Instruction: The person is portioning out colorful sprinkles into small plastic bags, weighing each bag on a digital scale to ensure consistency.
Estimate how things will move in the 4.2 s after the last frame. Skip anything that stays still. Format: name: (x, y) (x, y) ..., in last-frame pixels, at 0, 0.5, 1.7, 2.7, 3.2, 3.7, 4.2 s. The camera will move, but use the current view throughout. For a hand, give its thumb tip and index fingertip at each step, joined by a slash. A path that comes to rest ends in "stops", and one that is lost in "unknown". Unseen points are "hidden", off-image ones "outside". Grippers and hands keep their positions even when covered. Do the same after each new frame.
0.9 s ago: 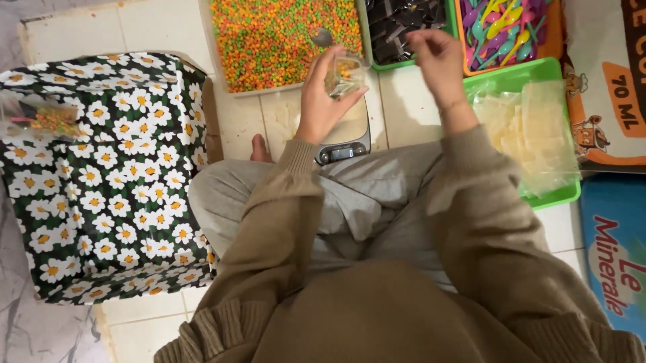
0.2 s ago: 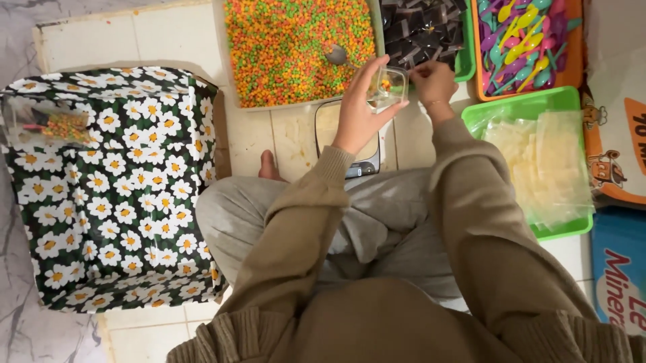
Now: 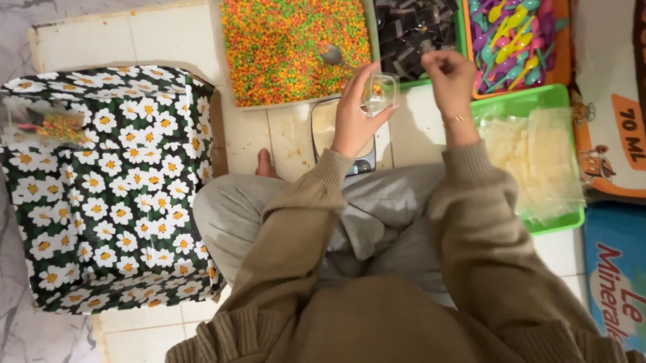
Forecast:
small clear plastic bag with sprinkles: (378, 93) (394, 115) (383, 165) (425, 183) stops
small dark sachet: (428, 49) (410, 107) hidden hidden hidden hidden hidden
left hand: (396, 108)/(376, 64) (413, 128)/(390, 84) (400, 164)/(395, 152) (423, 179)/(416, 168) (424, 182)/(422, 173) (425, 185)/(429, 177) (424, 186)/(427, 181)
right hand: (425, 62)/(426, 60) (418, 114)/(421, 109) (408, 174)/(406, 173) (433, 185)/(461, 179) (430, 181)/(436, 173) (427, 184)/(434, 177) (426, 183)/(432, 178)

